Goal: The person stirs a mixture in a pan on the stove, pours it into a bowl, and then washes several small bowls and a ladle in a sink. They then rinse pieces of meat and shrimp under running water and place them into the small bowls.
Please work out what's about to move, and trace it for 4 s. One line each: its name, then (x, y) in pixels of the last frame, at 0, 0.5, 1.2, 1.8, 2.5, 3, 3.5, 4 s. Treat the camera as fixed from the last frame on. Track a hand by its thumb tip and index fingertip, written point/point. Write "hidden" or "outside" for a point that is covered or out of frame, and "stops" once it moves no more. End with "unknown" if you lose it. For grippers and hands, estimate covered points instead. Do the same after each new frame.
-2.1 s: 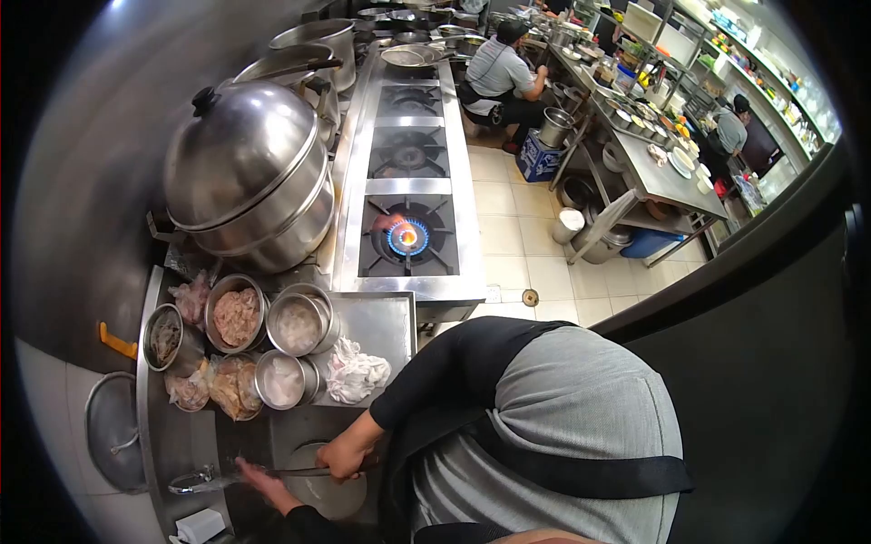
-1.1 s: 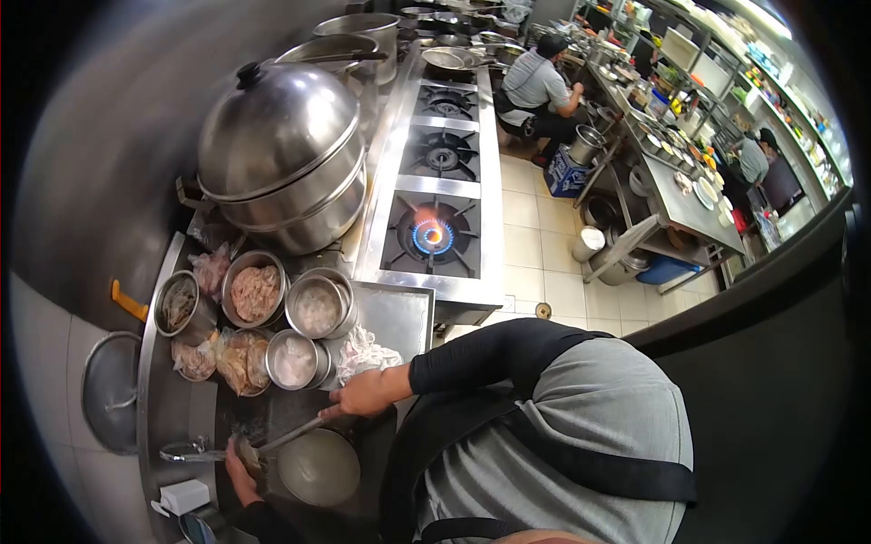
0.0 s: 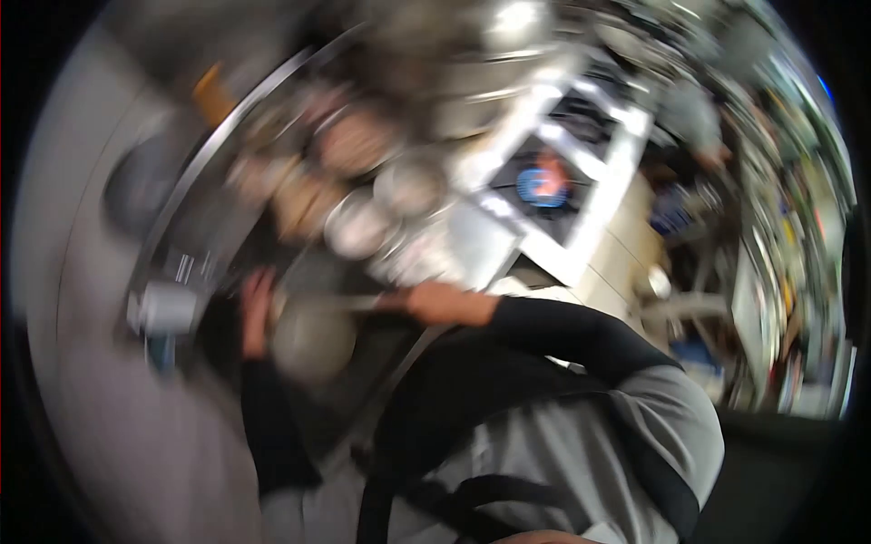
long-handled metal ladle: (340, 302) (323, 280) (302, 299) (290, 288) (304, 290) (319, 296) (349, 285) (338, 318)
left hand: (268, 274)/(265, 268) (263, 280)/(264, 279) (263, 281)/(268, 280) (251, 282)/(258, 277) (261, 282)/(268, 274) (271, 295)/(270, 291) (272, 285)/(272, 279) (276, 295)/(269, 281)
right hand: (414, 307)/(379, 299) (375, 304)/(367, 292) (345, 316)/(334, 299) (335, 293)/(320, 285) (352, 309)/(336, 291) (368, 308)/(355, 293) (404, 308)/(400, 308) (390, 312)/(382, 325)

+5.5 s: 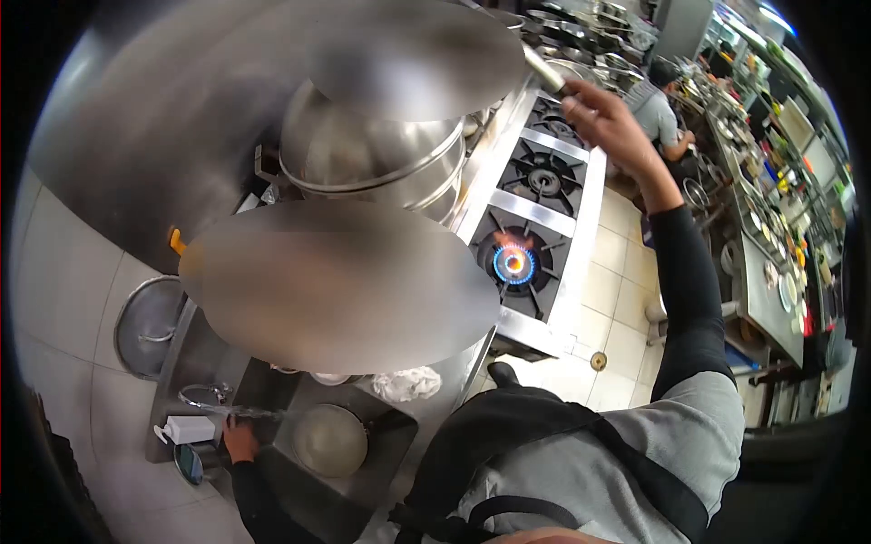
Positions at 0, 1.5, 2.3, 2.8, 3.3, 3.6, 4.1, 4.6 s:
small steel bowl of white meat slices: (331, 356) (331, 356) (331, 356) (331, 356) (331, 356) (325, 364) (327, 356) (334, 412)
small steel bowl of shrimp: hidden hidden hidden hidden hidden hidden (371, 325) (390, 324)
left hand: (253, 439)/(249, 430) (359, 480)/(324, 465) (329, 460)/(315, 457) (224, 400)/(221, 390) (264, 420)/(262, 416) (313, 375)/(315, 381) (310, 371)/(307, 366) (321, 429)/(312, 426)
right hand: (564, 104)/(560, 85) (568, 297)/(567, 294) (574, 300)/(571, 299) (588, 353)/(584, 359) (451, 370)/(455, 366) (375, 395)/(371, 388) (389, 337)/(381, 320) (402, 341)/(405, 319)

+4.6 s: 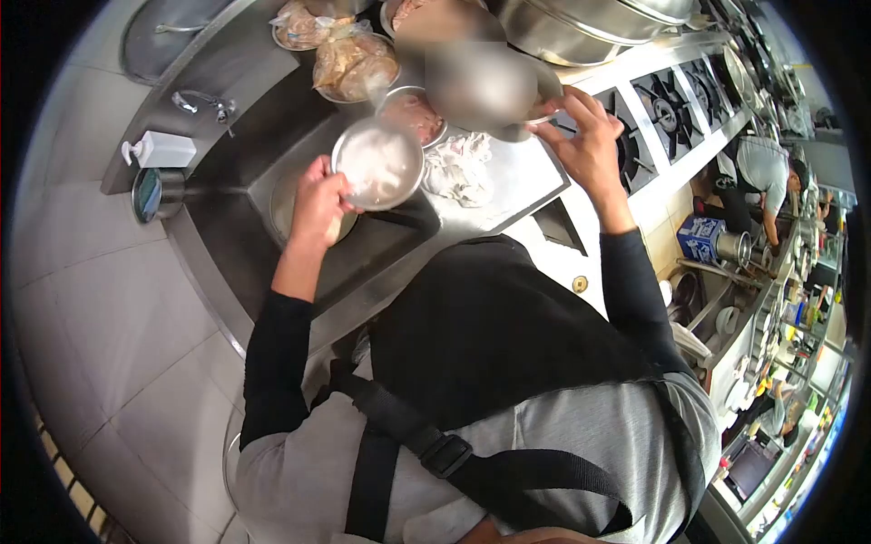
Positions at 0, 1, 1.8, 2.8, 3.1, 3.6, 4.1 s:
small steel bowl of white meat slices: (377, 165) (479, 205) stops
small steel bowl of shrimp: (517, 106) (539, 156) stops
left hand: (349, 179)/(340, 171) (422, 128)/(416, 110) (416, 126)/(417, 112) (412, 127)/(407, 119) (405, 125)/(403, 119) (232, 116)/(241, 113) (350, 138)/(353, 131)
right hand: (530, 130)/(548, 111) (577, 193)/(584, 166) (599, 197)/(608, 176) (600, 207)/(604, 187) (594, 198)/(596, 182) (389, 206)/(384, 187) (213, 141)/(218, 138)

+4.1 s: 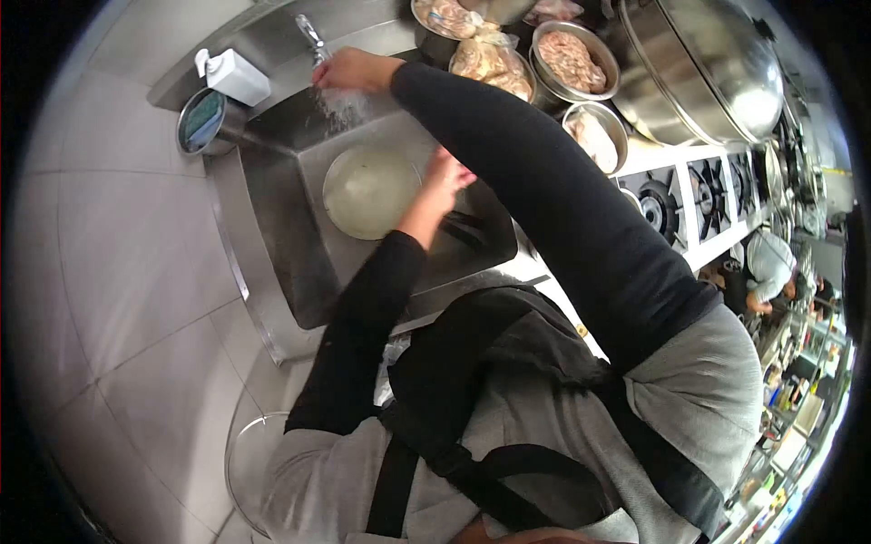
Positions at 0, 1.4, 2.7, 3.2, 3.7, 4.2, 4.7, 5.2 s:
small steel bowl of white meat slices: (567, 247) (567, 247) (567, 247) (567, 247) (565, 244) (428, 242) (447, 244) (556, 246)
small steel bowl of pink meat strips: hidden (401, 121) (429, 149) (502, 162) (532, 152) stops
left hand: (467, 143)/(465, 136) (369, 106)/(366, 94) (395, 132)/(401, 116) (486, 151)/(482, 150) (574, 262)/(576, 238) (454, 192)/(458, 213) (473, 200)/(478, 222) (574, 279)/(580, 263)
right hand: (315, 89)/(319, 88) (440, 97)/(391, 107) (452, 131)/(439, 112) (586, 177)/(587, 170) (580, 278)/(583, 261) (464, 206)/(457, 221) (482, 226)/(478, 232) (609, 265)/(617, 257)

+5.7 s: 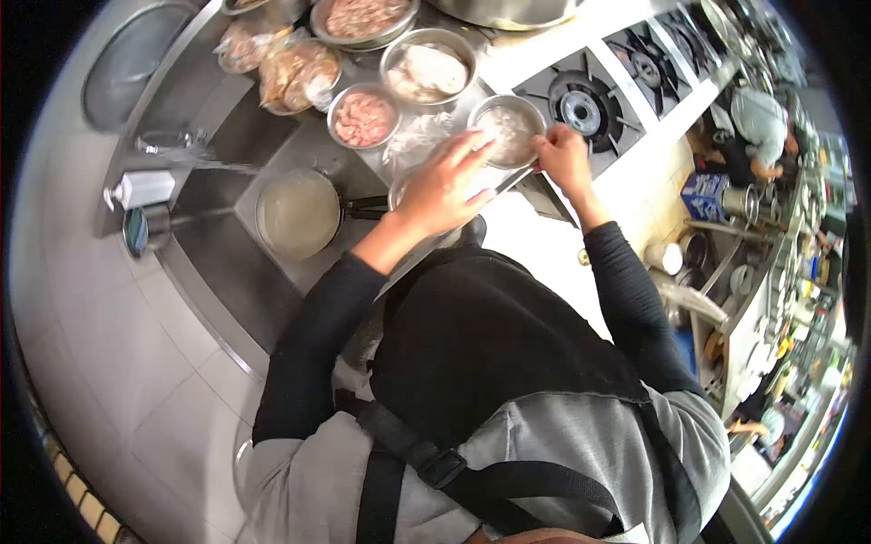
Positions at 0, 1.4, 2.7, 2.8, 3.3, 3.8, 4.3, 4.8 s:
small steel bowl of shrimp: (506, 132) hidden (499, 148) stops
deep steel pot of pale meat: (427, 69) (427, 69) (427, 69) (427, 69) (427, 69) (427, 69) (427, 68) (395, 72)
left hand: (489, 188)/(494, 141) (296, 160)/(273, 148) (199, 149)/(205, 145) (212, 143)/(215, 140) (223, 166)/(226, 166) (201, 140)/(197, 144) (274, 180)/(273, 180) (344, 110)/(365, 102)
right hand: (535, 138)/(539, 144) (235, 155)/(235, 147) (529, 141)/(535, 135) (529, 140)/(538, 133) (446, 208)/(467, 209) (468, 202)/(479, 209) (433, 92)/(438, 71) (385, 74)/(399, 50)

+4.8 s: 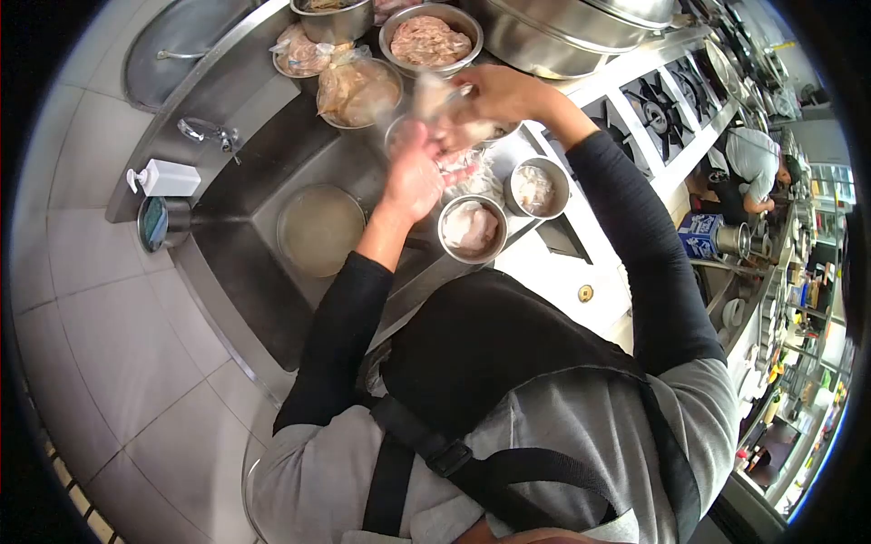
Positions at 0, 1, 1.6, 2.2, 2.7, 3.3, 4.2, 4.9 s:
deep steel pot of pale meat: (456, 106) (476, 104) (433, 127) (280, 189) (292, 203) (316, 165) (290, 198) (288, 190)
left hand: (426, 133)/(442, 130) (483, 111)/(486, 103) (393, 125)/(388, 124) (260, 239)/(283, 213) (269, 210)/(238, 199) (296, 184)/(315, 154) (309, 217)/(323, 175) (273, 205)/(298, 176)
right hand: (461, 108)/(471, 86) (477, 150)/(481, 146) (437, 106)/(443, 88) (253, 286)/(248, 268) (285, 214)/(295, 190) (297, 195)/(282, 163) (331, 242)/(277, 239) (300, 231)/(268, 216)

